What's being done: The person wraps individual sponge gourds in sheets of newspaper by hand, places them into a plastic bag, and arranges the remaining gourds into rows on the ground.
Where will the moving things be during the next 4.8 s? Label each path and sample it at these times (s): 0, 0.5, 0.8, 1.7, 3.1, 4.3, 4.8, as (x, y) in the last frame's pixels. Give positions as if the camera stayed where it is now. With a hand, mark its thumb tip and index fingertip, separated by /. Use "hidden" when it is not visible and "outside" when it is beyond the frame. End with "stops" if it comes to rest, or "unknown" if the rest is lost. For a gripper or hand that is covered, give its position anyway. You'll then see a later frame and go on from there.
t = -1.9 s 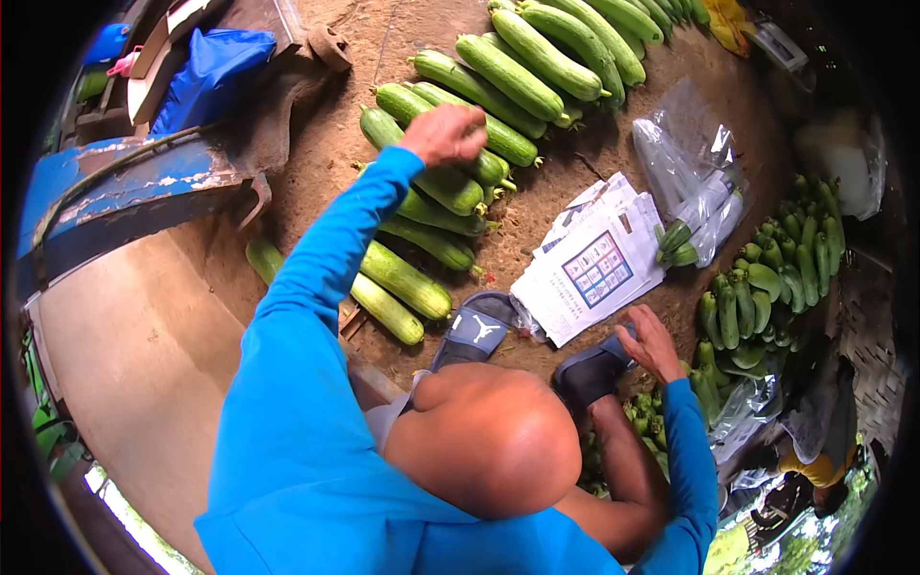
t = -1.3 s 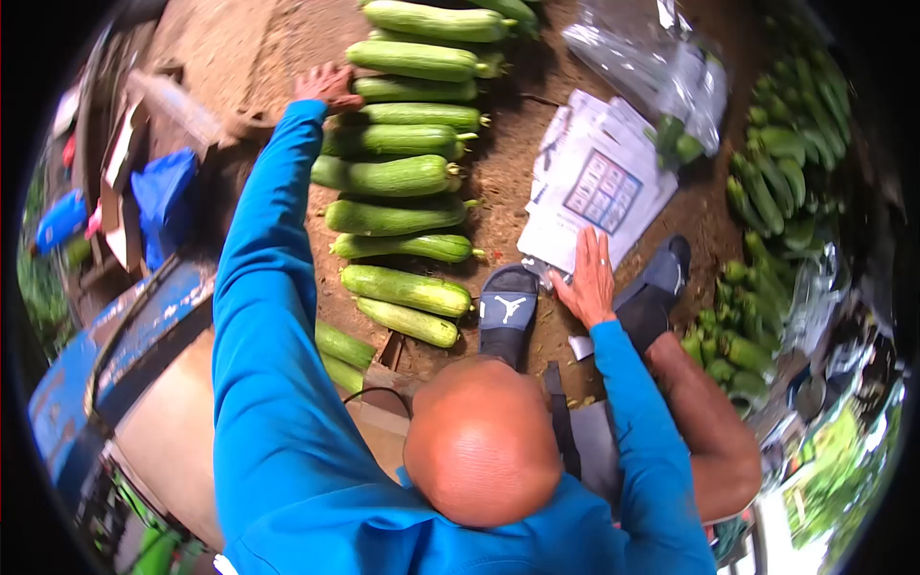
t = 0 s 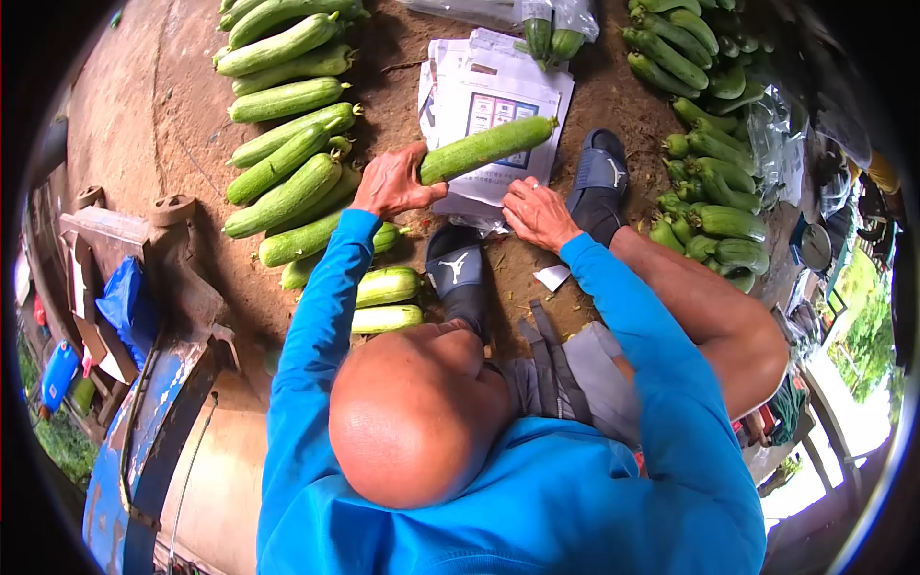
green sponge gourd: (482, 149) (483, 177) (479, 177) (491, 135) (465, 108) outside outside
newspaper sheet with blue grid: (496, 137) (506, 135) (498, 139) (493, 139) (464, 89) outside outside
clear plastic bag: (517, 14) (517, 14) (517, 14) (517, 14) outside outside outside
left hand: (440, 184)/(421, 159) (446, 191)/(444, 153) (447, 184)/(446, 153) (504, 148)/(502, 103) (459, 128)/(440, 92) (500, 23)/(484, 19) (420, 272)/(415, 269)
right hand: (506, 211)/(510, 201) (511, 205)/(516, 198) (516, 191)/(521, 187) (506, 173)/(511, 119) outside outside (584, 68)/(578, 42)

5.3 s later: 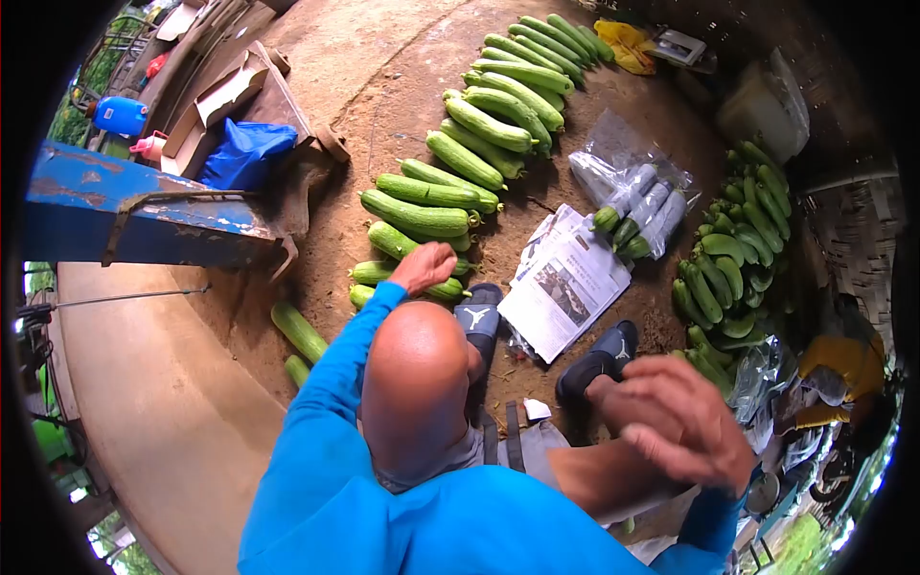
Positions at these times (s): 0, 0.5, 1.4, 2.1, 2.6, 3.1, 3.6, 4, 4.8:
pale green sponge gourd: (489, 124) (494, 132) (432, 203) (418, 197) stops
green sponge gourd: (483, 148) (483, 148) (483, 148) (489, 124) (490, 130) (489, 130) (481, 118) (471, 120) (538, 238)
newspaper sheet with large photo: (565, 292) (565, 292) (565, 292) (565, 292) (565, 292) (565, 294) (563, 305) (561, 311) (562, 297)
left hand: (454, 258)/(448, 258) (483, 143)/(497, 116) (430, 184)/(435, 178) (497, 147)/(504, 123) (505, 152)/(501, 122) (530, 145)/(510, 118) (511, 132)/(495, 122) (478, 121)/(463, 112) (513, 247)/(526, 216)
right hand: (633, 430)/(631, 390) (647, 385)/(652, 363) (629, 393)/(637, 370) (630, 385)/(633, 360) (600, 303)/(603, 292) (532, 331)/(548, 288) (522, 343)/(541, 306) (521, 337)/(538, 311) (547, 338)/(549, 314)

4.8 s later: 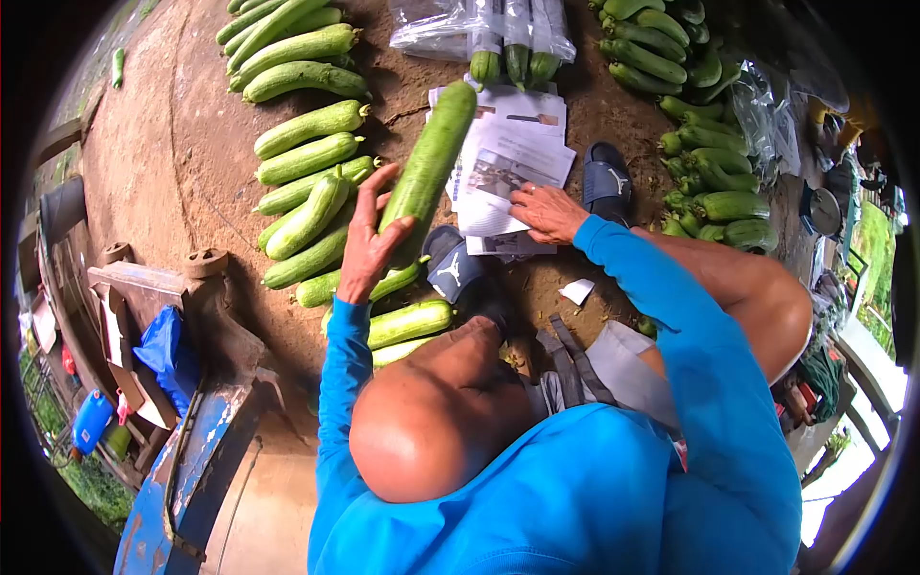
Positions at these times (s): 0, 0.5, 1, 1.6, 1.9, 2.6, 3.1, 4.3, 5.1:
clear plastic bag: (482, 26) (482, 26) (482, 26) (482, 26) (482, 26) (482, 26) (482, 26) (473, 7) outside
green sponge gourd: (427, 170) (492, 171) (513, 196) (509, 197) (487, 193) (478, 182) (481, 147) (433, 110) (459, 23)
newspaper sheet with large photo: (510, 175) (477, 185) (483, 174) (489, 173) (484, 170) (481, 171) (478, 141) (432, 118) (457, 21)
left hand: (408, 217)/(391, 165) (468, 220)/(465, 167) (465, 242)/(485, 191) (461, 229)/(461, 184) (452, 219)/(449, 179) (495, 193)/(476, 170) (461, 111)/(450, 110) (436, 146)/(411, 127) (442, 31)/(447, 30)
right hand: (530, 231)/(512, 208) (528, 232)/(523, 210) (522, 236)/(518, 225) (527, 227)/(525, 210) (517, 196)/(519, 185) (495, 163)/(504, 156) (494, 173)/(490, 123) (474, 41)/(477, 21) (471, 25)/(468, 6)

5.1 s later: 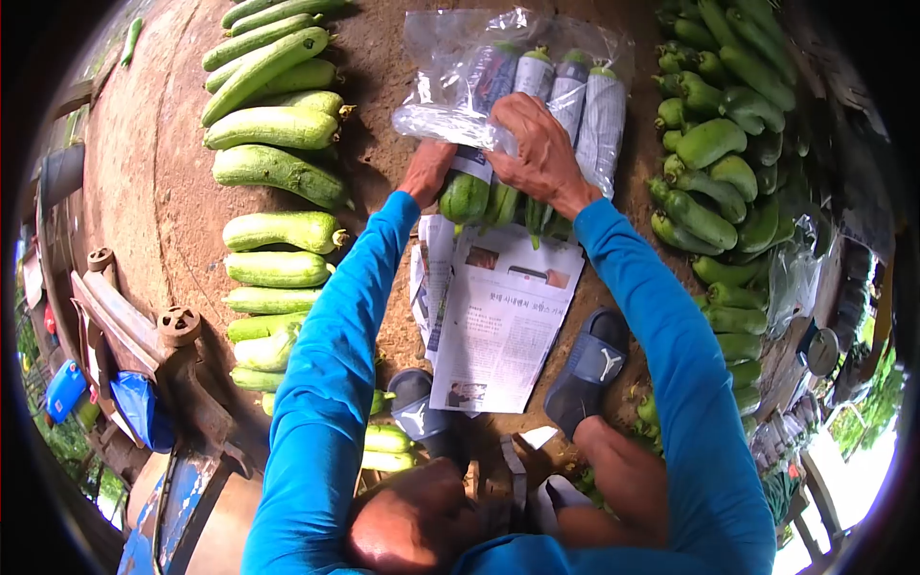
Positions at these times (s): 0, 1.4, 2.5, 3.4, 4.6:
clear plastic bag: (515, 98) (363, 88) stops
green sponge gourd: (479, 137) (446, 135) stops
newspaper sheet with large photo: (482, 118) (395, 95) stops
curved sponge gourd: (280, 170) (243, 179) (229, 305) stops
pale green sponge gourd: (273, 128) (226, 143) (185, 248) stops
long light green sponge gourd: (264, 73) (264, 73) (213, 168) (260, 267) (260, 267)
long green sponge gourd: hidden (240, 16) (240, 16) (240, 16) (267, 4)
left hand: (456, 134)/(466, 126) (427, 174)/(400, 148) (405, 156)/(396, 143) (399, 153)/(385, 143) (417, 156)/(391, 140)
right hand: (493, 151)/(497, 118) (274, 197)/(258, 109) (229, 184)/(232, 148) (265, 120)/(297, 79) outside

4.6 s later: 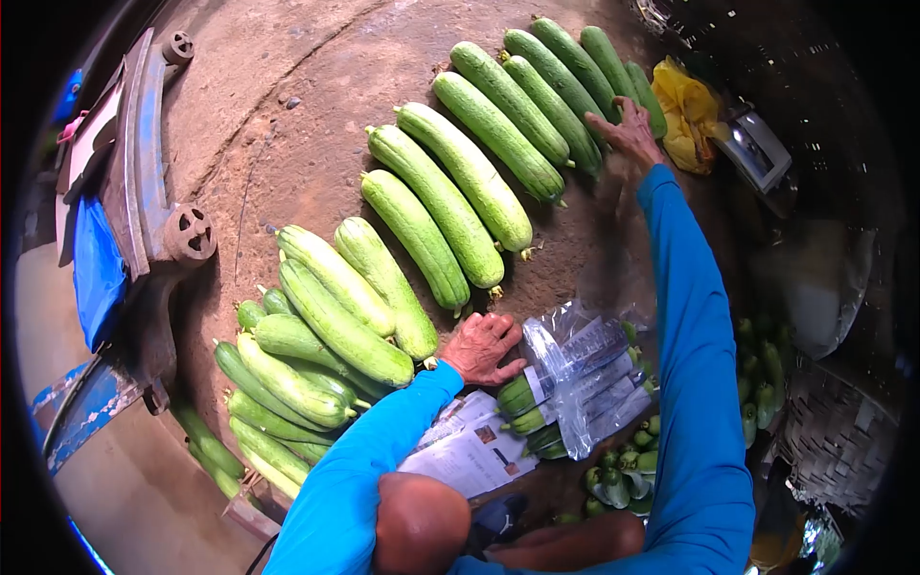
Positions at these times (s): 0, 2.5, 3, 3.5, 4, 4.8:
long green sponge gourd: (558, 83) (332, 375) stops
long dark green sponge gourd: (578, 66) (367, 268) stops
green sponge gourd: (497, 137) (497, 137) (479, 130) (481, 130) (510, 118) (506, 103)
green sponge gourd: (510, 101) (510, 101) (495, 95) (498, 97) (531, 85) (528, 70)
dark green sponge gourd: (553, 115) (553, 115) (553, 115) (551, 105) (573, 86) (576, 86)
right hand: (585, 113)/(614, 94) (462, 228)/(490, 175) (494, 165)/(540, 119) (494, 163)/(547, 128) (532, 156)/(578, 123) (539, 152)/(548, 107)

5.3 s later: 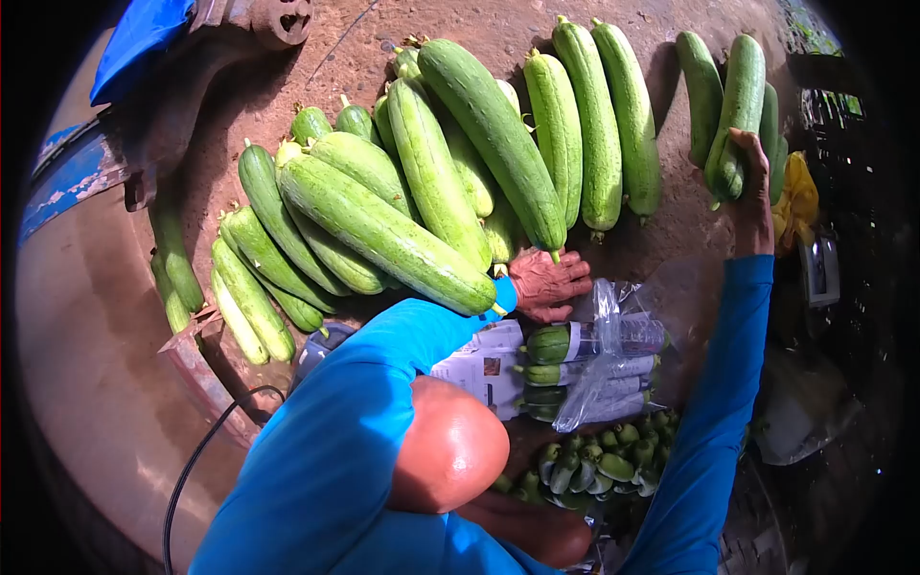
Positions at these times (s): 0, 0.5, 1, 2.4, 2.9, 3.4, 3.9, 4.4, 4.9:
newspaper sheet with small portrait: (463, 377) (463, 377) (463, 377) (463, 377) (463, 377) (463, 377) (420, 405) (433, 408) (431, 402)
green sponge gourd: (700, 93) (503, 111) (587, 76) hidden (610, 422) (485, 432) (404, 387) (400, 380) (444, 404)
green sponge gourd: (739, 115) (425, 178) (518, 212) stops
right hand: (736, 132)/(718, 129) (475, 286)/(532, 199) (628, 149)/(653, 123) unknown

